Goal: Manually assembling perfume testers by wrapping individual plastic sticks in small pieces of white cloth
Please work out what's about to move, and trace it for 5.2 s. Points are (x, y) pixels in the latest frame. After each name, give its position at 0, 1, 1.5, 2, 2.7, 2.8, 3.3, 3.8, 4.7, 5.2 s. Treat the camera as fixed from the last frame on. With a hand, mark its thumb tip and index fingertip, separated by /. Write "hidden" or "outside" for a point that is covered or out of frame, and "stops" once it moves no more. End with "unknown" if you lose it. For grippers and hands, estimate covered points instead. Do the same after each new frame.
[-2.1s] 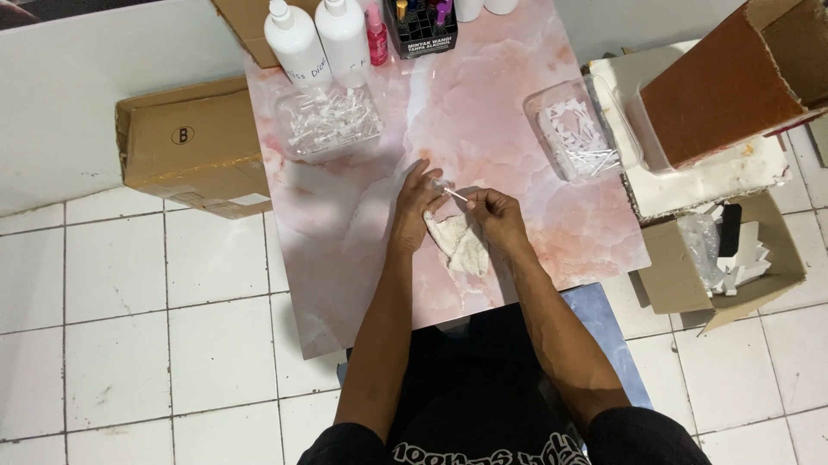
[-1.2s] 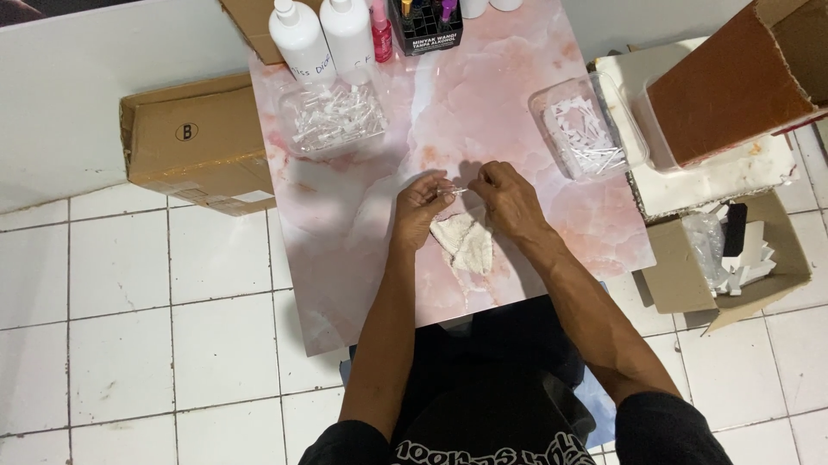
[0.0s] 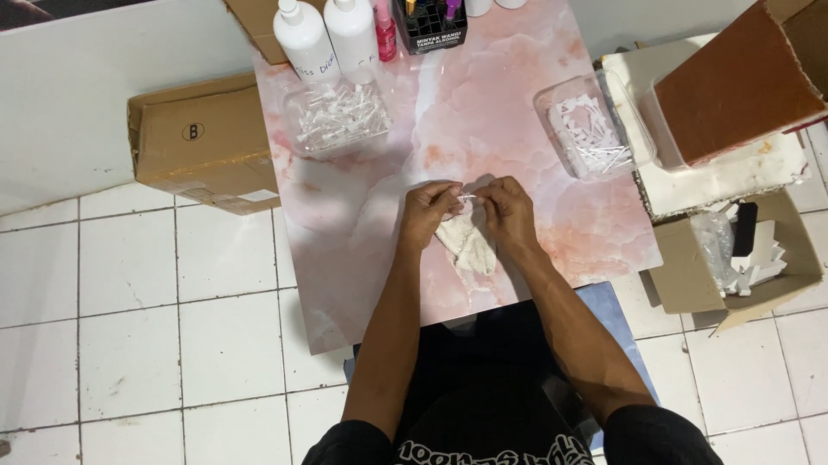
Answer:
white cotton swab: (468, 196) (469, 200) (472, 197) (466, 198) (474, 189) (472, 184) (497, 176) (476, 181) (485, 206) (469, 193)
left hand: (459, 187)/(462, 182) (457, 185)/(462, 191) (456, 181)/(458, 181) (459, 184)/(458, 191) (459, 192)/(450, 188) (458, 193)/(449, 188) (453, 193)/(445, 183) (451, 185)/(451, 186) (449, 189)/(447, 181) (454, 194)/(450, 177)
right hand: (479, 195)/(473, 195) (486, 199)/(474, 197) (484, 202)/(480, 197) (481, 190)/(477, 197) (476, 189)/(477, 183) (472, 181)/(472, 178) (508, 172)/(506, 172) (477, 178)/(479, 171) (481, 186)/(475, 169) (468, 194)/(471, 184)

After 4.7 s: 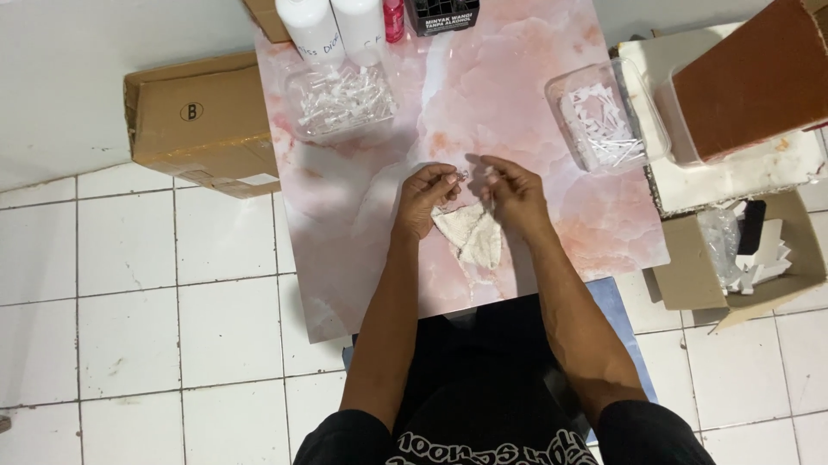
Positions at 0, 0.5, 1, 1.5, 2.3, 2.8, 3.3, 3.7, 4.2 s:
small white cloth: (472, 235) (472, 235) (472, 235) (472, 235) (472, 235) (472, 235) (472, 235) (472, 235) (487, 160)
white cotton swab: (492, 196) (475, 183) (479, 179) (469, 179) (482, 160) (474, 137) (499, 122) (467, 133) (467, 133)
small clear tester vial: (459, 177) (458, 180) (456, 180) (455, 183) (457, 170) (458, 139) (459, 126) (446, 117) (450, 121)
left hand: (455, 178)/(453, 169) (460, 183)/(456, 165) (453, 178)/(456, 165) (466, 189)/(462, 170) (473, 172)/(465, 154) (460, 141)/(462, 126) (460, 135)/(456, 118) (449, 128)/(442, 103) (455, 125)/(449, 99)
right hand: (488, 176)/(483, 158) (474, 183)/(478, 174) (488, 185)/(473, 174) (488, 176)/(481, 179) (497, 155)/(501, 146) (488, 132)/(490, 125) (517, 129)/(520, 128) (467, 159)/(471, 165) (474, 155)/(468, 150)

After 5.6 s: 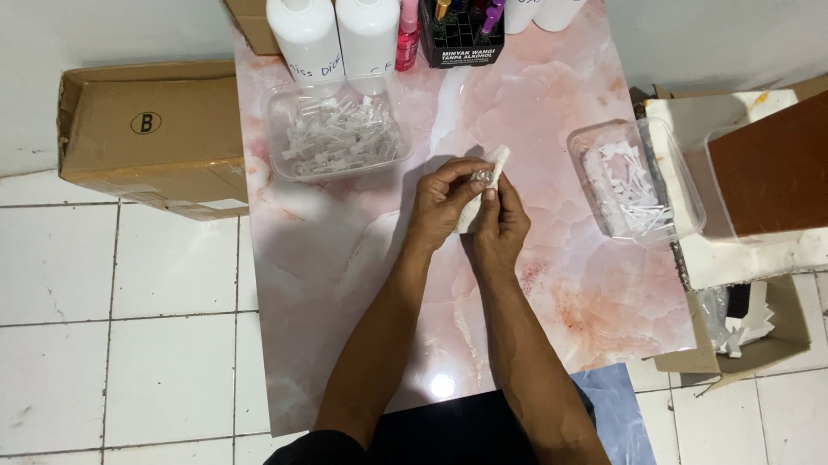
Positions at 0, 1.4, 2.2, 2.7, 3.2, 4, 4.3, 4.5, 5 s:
small white cloth: (481, 191) (453, 239) (466, 250) stops
small clear tester vial: (479, 177) (473, 168) (471, 175) (464, 175) (477, 190) (483, 195) stops
left hand: (487, 183)/(488, 165) (478, 173)/(475, 156) (478, 182)/(478, 165) (471, 180)/(470, 164) (495, 193)/(481, 164) (646, 206)/(665, 186) (630, 198)/(642, 184) (634, 199)/(649, 176) (668, 206)/(677, 192)
right hand: (490, 189)/(492, 164) (459, 208)/(455, 217) (512, 195)/(501, 202) (466, 213)/(465, 215) (486, 227)/(485, 219) (641, 195)/(636, 181) (646, 202)/(631, 205) (652, 192)/(638, 191) (700, 183)/(723, 176)

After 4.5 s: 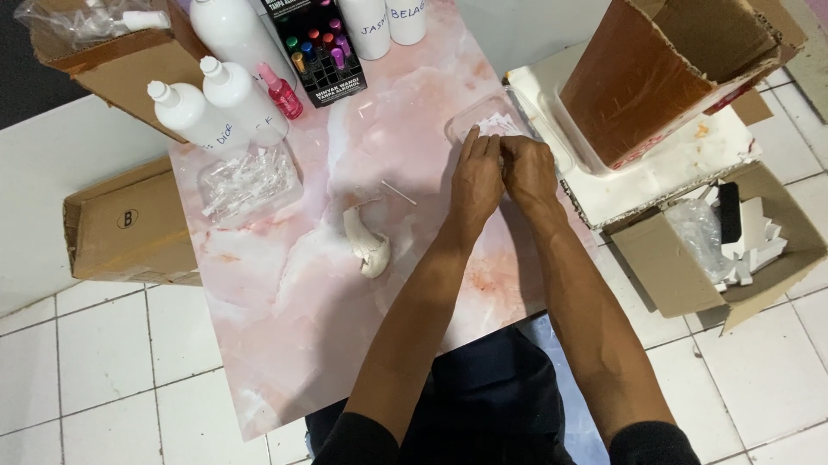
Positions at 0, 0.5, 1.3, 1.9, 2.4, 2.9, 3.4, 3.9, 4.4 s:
small clear tester vial: (352, 199) (352, 199) (344, 197) (351, 192) (348, 188) (345, 188) (346, 184) (351, 181) (353, 178)
small plastic applicator stick with cap: hidden (510, 152) (367, 183) (355, 182) (350, 177) (347, 177) (346, 171) (353, 172) (355, 169)
left hand: (497, 162)/(499, 140) (512, 161)/(514, 146) (331, 193)/(338, 191) (359, 196)/(345, 185) (350, 190)/(344, 177) (350, 187)/(338, 173) (346, 187)/(340, 172) (348, 184)/(343, 174) (350, 184)/(347, 177)
right hand: (509, 152)/(497, 155) (509, 134)/(522, 123) (372, 173)/(376, 165) (359, 177)/(363, 165) (358, 170)/(359, 162) (350, 172)/(353, 164) (350, 171)/(350, 167) stops

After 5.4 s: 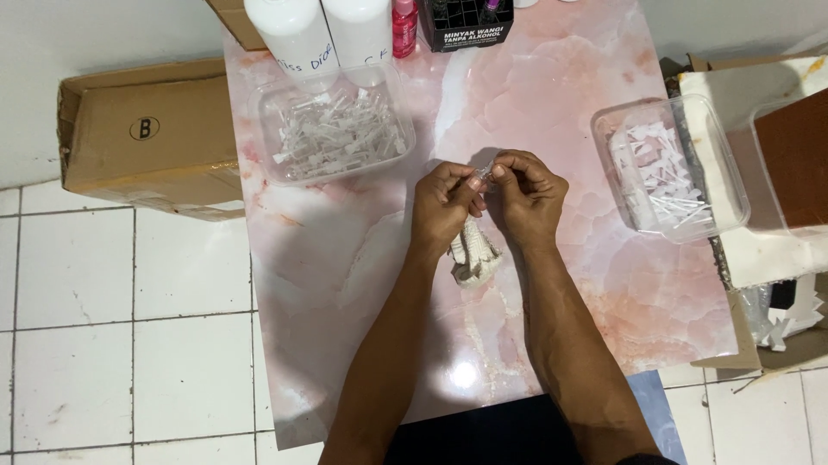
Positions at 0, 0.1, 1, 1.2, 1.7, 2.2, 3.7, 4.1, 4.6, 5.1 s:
small white cloth: (475, 254) (475, 254) (475, 254) (475, 254) (475, 254) (475, 254) (480, 175) (491, 197) (438, 244) (438, 244)
small plastic applicator stick with cap: (489, 169) (489, 169) (496, 162) (491, 162) (485, 160) (481, 173) hidden (492, 166) (472, 173) hidden
left hand: (476, 177)/(477, 172) (474, 177)/(475, 170) (488, 177)/(477, 157) (482, 176)/(467, 149) (489, 179)/(471, 154) (485, 176)/(466, 144) (484, 183)/(481, 161) (495, 185)/(485, 164) (482, 190)/(473, 168) (308, 181)/(316, 161)
right hand: (493, 163)/(495, 164) (493, 164)/(494, 165) (505, 159)/(508, 149) (491, 166)/(494, 153) (465, 179)/(465, 182) (475, 174)/(478, 165) (491, 182)/(489, 146) (506, 167)/(489, 157) (483, 187)/(481, 164) (387, 163)/(394, 127)

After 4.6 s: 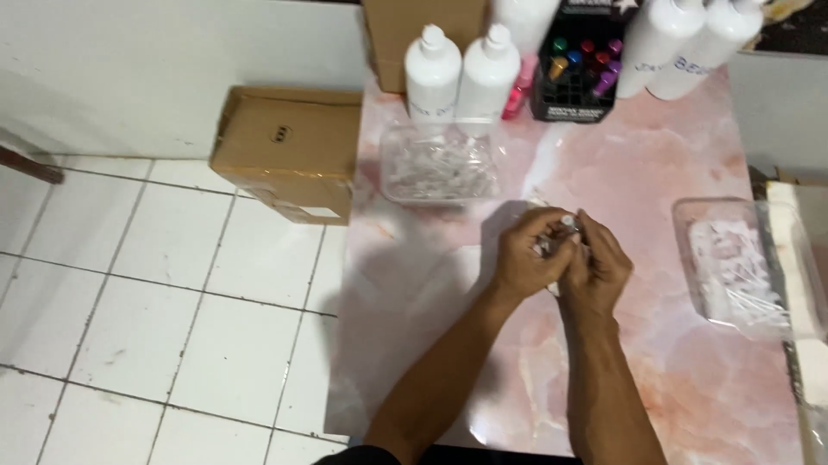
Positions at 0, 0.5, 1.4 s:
left hand: (573, 238)/(571, 217) (435, 196)/(445, 182) (511, 221)/(521, 224)
right hand: (573, 236)/(577, 216) (497, 197)/(513, 169) (539, 214)/(527, 207)

